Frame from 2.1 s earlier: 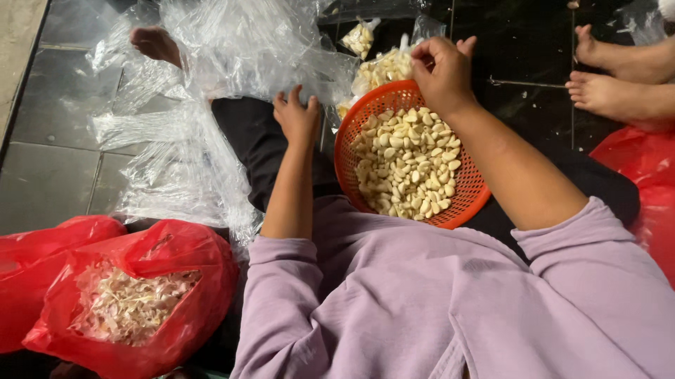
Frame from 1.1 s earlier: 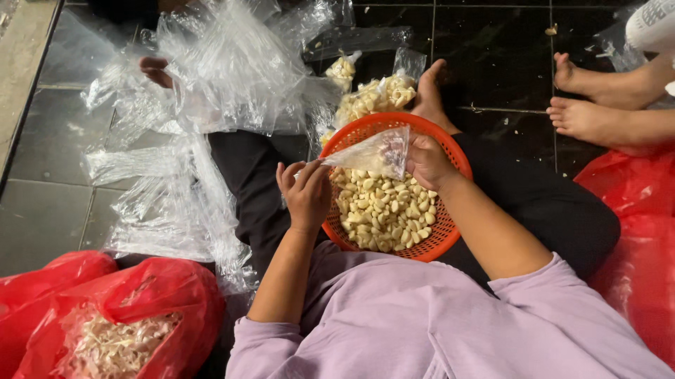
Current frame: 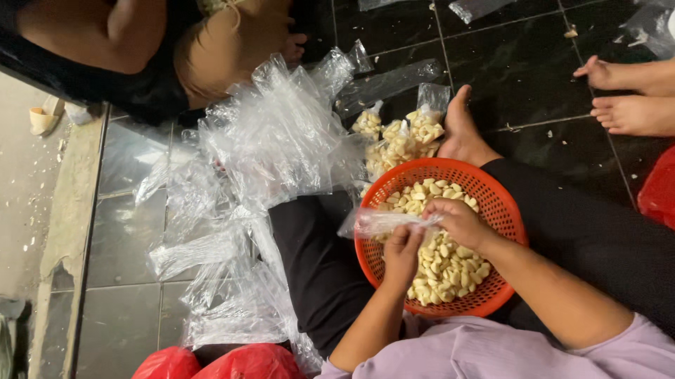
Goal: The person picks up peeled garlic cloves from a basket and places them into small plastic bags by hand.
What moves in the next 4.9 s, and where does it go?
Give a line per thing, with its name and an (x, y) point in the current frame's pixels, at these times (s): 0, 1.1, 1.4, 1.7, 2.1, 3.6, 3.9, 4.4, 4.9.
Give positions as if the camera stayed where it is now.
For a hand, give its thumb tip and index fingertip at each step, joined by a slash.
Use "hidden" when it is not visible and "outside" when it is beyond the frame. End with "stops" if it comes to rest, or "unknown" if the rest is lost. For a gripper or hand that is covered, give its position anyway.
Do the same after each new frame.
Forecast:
small clear plastic bag: (386, 222) (412, 201) (387, 206) (389, 201) (393, 204) (404, 232) (403, 228) (409, 211) (396, 216)
left hand: (420, 229)/(420, 230) (406, 228)/(400, 222) (396, 224)/(393, 221) (384, 218)/(381, 211) (395, 221)/(387, 212) (418, 232)/(411, 231) (413, 230)/(409, 231) (416, 233)/(408, 228) (392, 232)/(391, 229)
right hand: (432, 221)/(423, 219) (426, 220)/(427, 220) (419, 233)/(406, 227) (416, 197)/(413, 180) (409, 226)/(414, 211) (433, 244)/(423, 231) (426, 239)/(424, 224) (426, 230)/(432, 214) (448, 272)/(435, 241)

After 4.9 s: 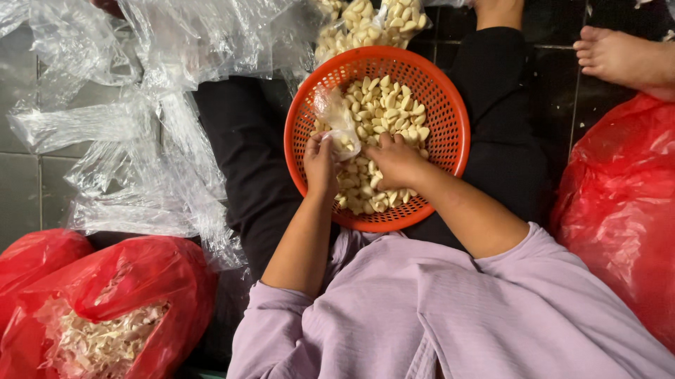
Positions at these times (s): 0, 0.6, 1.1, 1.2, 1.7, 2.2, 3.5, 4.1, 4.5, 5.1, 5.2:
left hand: (327, 137)/(327, 135) (338, 137)/(337, 136) (346, 137)/(348, 135) (350, 138)/(349, 135) (327, 137)/(317, 130) (335, 135)/(322, 123) (346, 138)/(345, 134) (338, 141)/(331, 130) (351, 146)/(342, 129) (352, 141)/(349, 135) (351, 141)/(350, 137)
right hand: (376, 188)/(371, 155) (375, 169)/(369, 161) (368, 141)/(363, 127) (367, 140)/(367, 125) (361, 187)/(364, 156) (360, 194)/(358, 175) (360, 148)/(360, 130) (385, 183)/(386, 145) (392, 173)/(388, 149) (366, 152)/(366, 142) (357, 159)/(357, 144)

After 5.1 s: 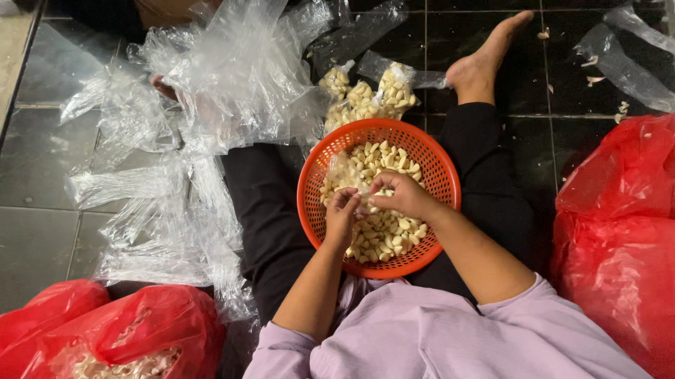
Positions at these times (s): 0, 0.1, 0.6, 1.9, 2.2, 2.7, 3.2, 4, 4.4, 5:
small clear plastic bag: (347, 177) (345, 176) (350, 176) (359, 181) (360, 181) (355, 178) (353, 175) (356, 177) (355, 177) (385, 213)
left hand: (358, 195)/(356, 190) (357, 195)/(356, 192) (362, 207)/(353, 188) (348, 207)/(344, 187) (351, 207)/(346, 186) (353, 204)/(342, 185) (350, 201)/(340, 183) (354, 202)/(343, 184) (356, 204)/(346, 186) (363, 223)/(354, 206)
right hand: (370, 203)/(370, 194) (362, 210)/(362, 196) (366, 206)/(365, 187) (395, 218)/(390, 198) (389, 208)/(395, 203) (370, 202)/(369, 189) (362, 211)/(360, 209) (368, 207)/(372, 196) (367, 210)/(368, 195) (407, 213)/(402, 201)

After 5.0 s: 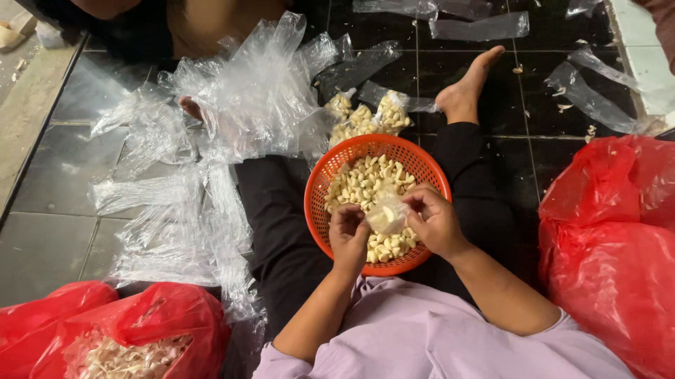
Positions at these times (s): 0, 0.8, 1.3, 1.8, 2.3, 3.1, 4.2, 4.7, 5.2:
small clear plastic bag: (387, 213) (381, 220) (388, 225) (366, 257) (395, 250) (381, 258) (379, 249) (379, 221) (376, 233)
left hand: (367, 223)/(359, 207) (362, 234)/(354, 216) (379, 254)/(348, 211) (385, 263)/(367, 225) (392, 272)/(390, 267) (383, 260)/(380, 254) (372, 239)/(374, 236) (365, 229)/(370, 220) (373, 230)/(375, 226)
right hand: (406, 211)/(401, 200) (396, 229)/(403, 190) (372, 223)/(368, 213) (348, 268)/(349, 245) (413, 202)/(406, 212) (406, 245)/(399, 243) (380, 232)/(376, 230) (364, 244)/(362, 235) (375, 233)/(376, 225)

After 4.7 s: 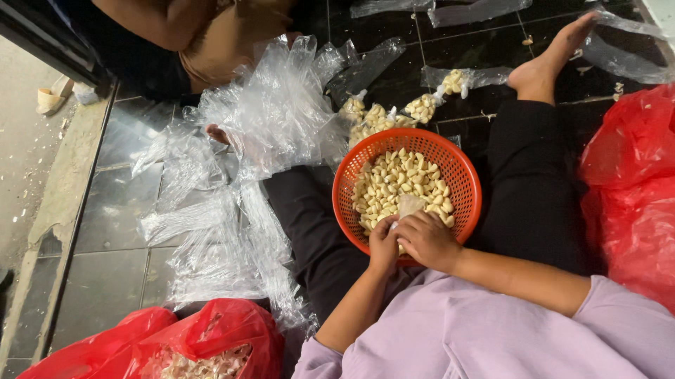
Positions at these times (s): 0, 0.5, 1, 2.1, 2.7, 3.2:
small clear plastic bag: (408, 216) (407, 228) (410, 236) (414, 200) (405, 119) (405, 119)
left hand: (397, 225)/(400, 216) (404, 225)/(406, 221) (405, 227)/(407, 229) (401, 217)/(391, 199) (310, 217)/(311, 234) (278, 244)/(276, 239)
right hand: (398, 239)/(395, 230) (407, 227)/(406, 219) (410, 220)/(409, 216) (407, 171)/(414, 174) (408, 181)/(406, 175) (420, 193)/(418, 189)

